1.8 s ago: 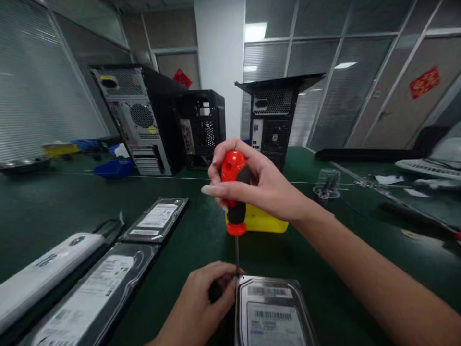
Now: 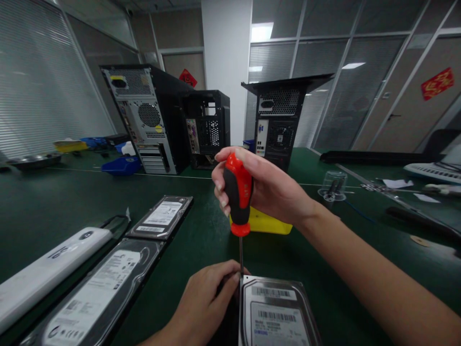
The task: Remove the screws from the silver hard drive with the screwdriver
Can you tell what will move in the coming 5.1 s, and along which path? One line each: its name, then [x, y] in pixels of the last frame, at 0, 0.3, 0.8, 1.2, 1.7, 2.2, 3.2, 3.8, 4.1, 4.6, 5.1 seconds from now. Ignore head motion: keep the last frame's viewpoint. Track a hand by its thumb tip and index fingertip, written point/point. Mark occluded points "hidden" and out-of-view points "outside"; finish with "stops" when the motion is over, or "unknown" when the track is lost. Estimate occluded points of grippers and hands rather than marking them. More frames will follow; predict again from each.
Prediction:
left hand: [240, 274]/[250, 286] [242, 274]/[252, 285] [245, 281]/[247, 283] [245, 275]/[243, 281] [247, 276]/[246, 282] [248, 277]/[250, 283] [249, 278]/[249, 278] [247, 277]/[246, 281] [246, 276]/[246, 280] [247, 279]/[252, 279] [245, 280]/[252, 281]
right hand: [240, 155]/[222, 161] [237, 165]/[239, 167] [225, 177]/[235, 169] [224, 179]/[231, 172] [224, 180]/[233, 171] [227, 177]/[233, 169] [221, 176]/[223, 151] [223, 176]/[224, 143] [224, 175]/[223, 147] [244, 163]/[228, 165] [237, 174]/[229, 170]

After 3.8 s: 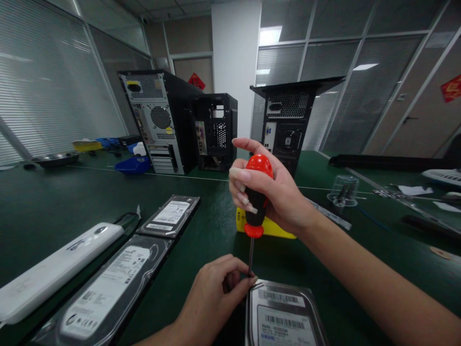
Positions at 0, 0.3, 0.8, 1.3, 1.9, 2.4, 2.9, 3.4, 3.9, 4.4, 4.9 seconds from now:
right hand: [234, 176]/[236, 145] [235, 175]/[235, 149] [256, 164]/[240, 166] [249, 175]/[242, 171] [254, 164]/[236, 166] [255, 153]/[250, 167] [251, 165]/[246, 161] [251, 171]/[254, 173] [255, 151]/[234, 166] [266, 138]/[249, 168] [252, 153]/[254, 174]

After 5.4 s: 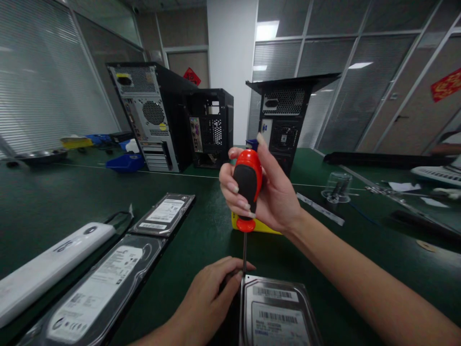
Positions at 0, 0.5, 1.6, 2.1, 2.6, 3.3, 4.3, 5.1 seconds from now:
left hand: [243, 270]/[255, 270] [239, 272]/[247, 256] [238, 275]/[238, 243] [239, 274]/[241, 245] [239, 273]/[244, 254] [241, 272]/[245, 278] stops
right hand: [257, 140]/[234, 162] [262, 139]/[231, 167] [256, 144]/[227, 174] [260, 143]/[229, 172] [260, 149]/[237, 174] [233, 163]/[240, 172] [219, 175]/[227, 168] [226, 173]/[226, 165]

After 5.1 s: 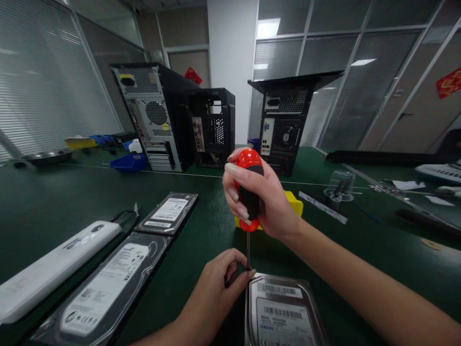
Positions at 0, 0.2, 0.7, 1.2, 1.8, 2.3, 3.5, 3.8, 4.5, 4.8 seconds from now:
left hand: [252, 272]/[248, 275] [252, 272]/[248, 275] [249, 274]/[252, 272] [246, 278]/[253, 279] [249, 277]/[254, 278] [249, 276]/[254, 279] [248, 274]/[253, 278] [247, 275]/[253, 278] [245, 274]/[253, 276] [247, 280]/[257, 282]
right hand: [233, 170]/[232, 163] [233, 170]/[233, 164] [234, 168]/[233, 162] [234, 167]/[231, 159] [233, 168]/[232, 160] [234, 167]/[231, 160] [234, 165]/[231, 161] [233, 166]/[233, 162] [235, 163]/[246, 169] [243, 158]/[224, 167]

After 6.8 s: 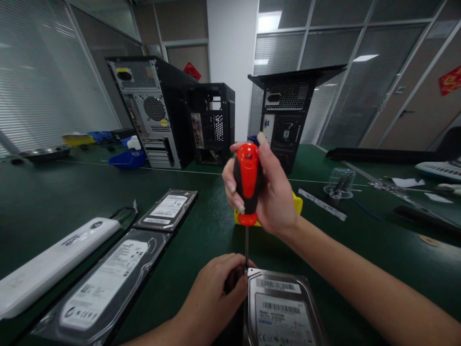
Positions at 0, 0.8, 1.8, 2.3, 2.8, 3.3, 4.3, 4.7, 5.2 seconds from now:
left hand: [247, 276]/[256, 279] [247, 269]/[256, 279] [243, 266]/[252, 276] [245, 268]/[253, 275] [248, 268]/[256, 274] [248, 271]/[257, 270] [245, 272]/[250, 268] [245, 274]/[250, 268] [245, 277]/[251, 273]
right hand: [259, 139]/[236, 156] [246, 150]/[243, 161] [263, 140]/[228, 159] [255, 139]/[236, 157] [244, 145]/[244, 157] [239, 150]/[244, 156] [263, 137]/[224, 161] [253, 143]/[234, 164] [253, 144]/[236, 170]

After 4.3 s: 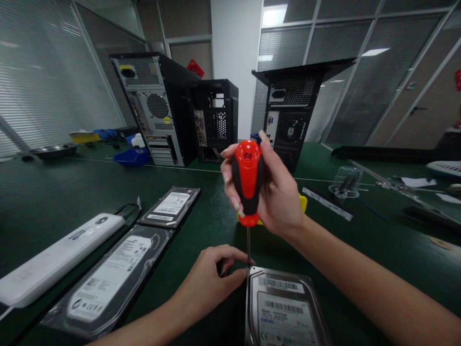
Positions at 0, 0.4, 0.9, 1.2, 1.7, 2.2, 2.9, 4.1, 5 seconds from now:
red and black screwdriver: [249, 192] [246, 195] [246, 195] [246, 195] [246, 195] [248, 194] [246, 192] [244, 194] [233, 198]
right hand: [267, 132]/[227, 157] [257, 138]/[237, 160] [257, 139]/[239, 166] [271, 132]/[230, 159] [275, 132]/[229, 160] [270, 131]/[232, 154] [237, 151]/[242, 159] [260, 136]/[224, 162] [244, 149]/[220, 159]

